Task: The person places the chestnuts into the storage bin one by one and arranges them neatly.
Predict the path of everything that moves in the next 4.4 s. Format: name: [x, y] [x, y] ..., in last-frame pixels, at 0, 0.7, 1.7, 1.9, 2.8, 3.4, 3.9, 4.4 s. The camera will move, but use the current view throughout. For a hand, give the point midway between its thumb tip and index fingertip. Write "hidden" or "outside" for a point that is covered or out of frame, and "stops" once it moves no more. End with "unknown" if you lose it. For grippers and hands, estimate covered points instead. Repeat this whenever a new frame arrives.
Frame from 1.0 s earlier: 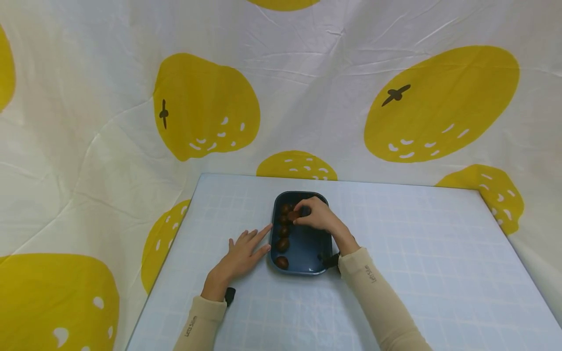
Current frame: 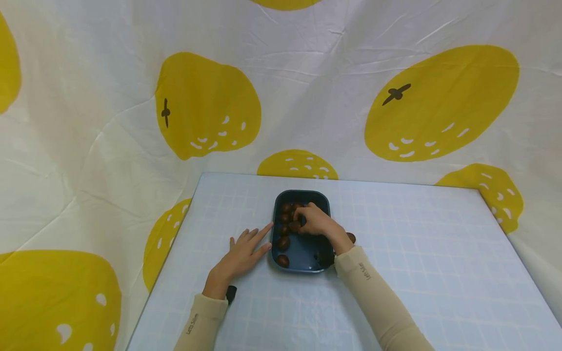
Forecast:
right hand: [297, 229] [292, 223] [326, 221] [341, 227] [352, 241] stops

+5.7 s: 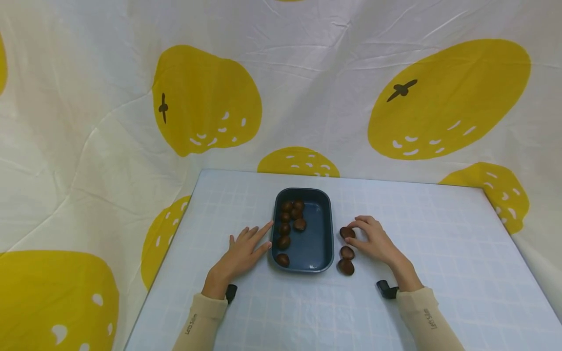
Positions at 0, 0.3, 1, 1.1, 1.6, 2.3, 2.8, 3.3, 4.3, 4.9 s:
brown chestnut: [348, 233] [346, 228] [333, 221] [329, 220] [303, 210] [289, 216] [291, 228] [294, 233] stops
right hand: [348, 236] [346, 232] [331, 226] [327, 224] [302, 216] [289, 218] [292, 232] [293, 237] [287, 221] [317, 222]

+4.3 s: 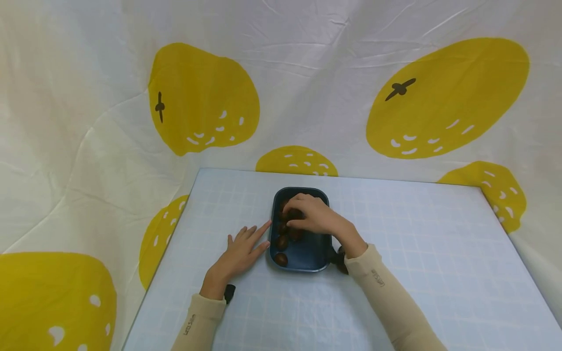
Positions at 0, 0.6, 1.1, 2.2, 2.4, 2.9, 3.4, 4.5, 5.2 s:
right hand: [285, 221] [316, 221] [340, 231] [348, 255] [348, 255] [348, 256] [348, 256] [347, 252] [346, 250]

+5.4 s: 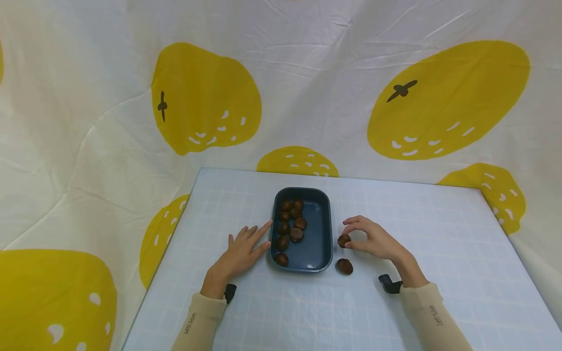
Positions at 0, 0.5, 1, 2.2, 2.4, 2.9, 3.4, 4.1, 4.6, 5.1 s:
brown chestnut: [344, 241] [332, 228] [309, 220] [288, 234] [288, 239] [291, 245] [293, 248] stops
right hand: [345, 244] [333, 232] [308, 223] [289, 237] [290, 241] [290, 247] [289, 240] [297, 226] [330, 225] [348, 240]

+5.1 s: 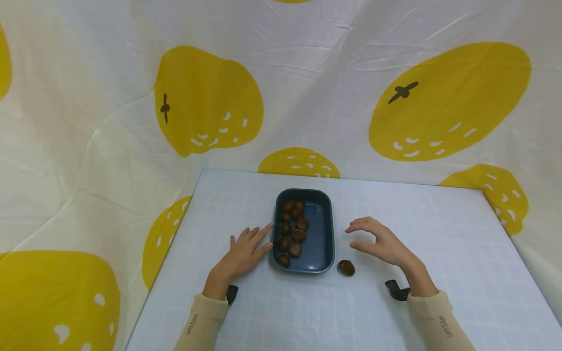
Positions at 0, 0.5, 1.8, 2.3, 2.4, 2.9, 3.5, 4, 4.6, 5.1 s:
brown chestnut: [346, 268] [346, 268] [346, 268] [346, 268] [346, 268] [344, 268] [344, 268] [346, 255] [333, 234] [317, 223]
right hand: [350, 241] [348, 261] [348, 272] [348, 272] [347, 272] [343, 270] [345, 271] [345, 258] [332, 238] [314, 227]

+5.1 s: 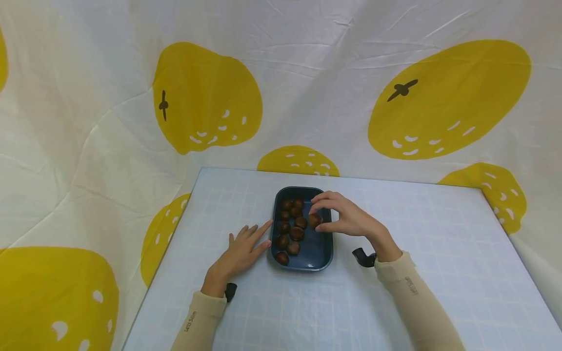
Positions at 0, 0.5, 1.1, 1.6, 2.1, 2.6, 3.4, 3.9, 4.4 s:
brown chestnut: [315, 221] [291, 223] [288, 244] [292, 255] [295, 259] stops
right hand: [313, 225] [290, 225] [288, 246] [292, 258] [292, 259] [286, 252] [303, 229] [335, 231] [355, 241]

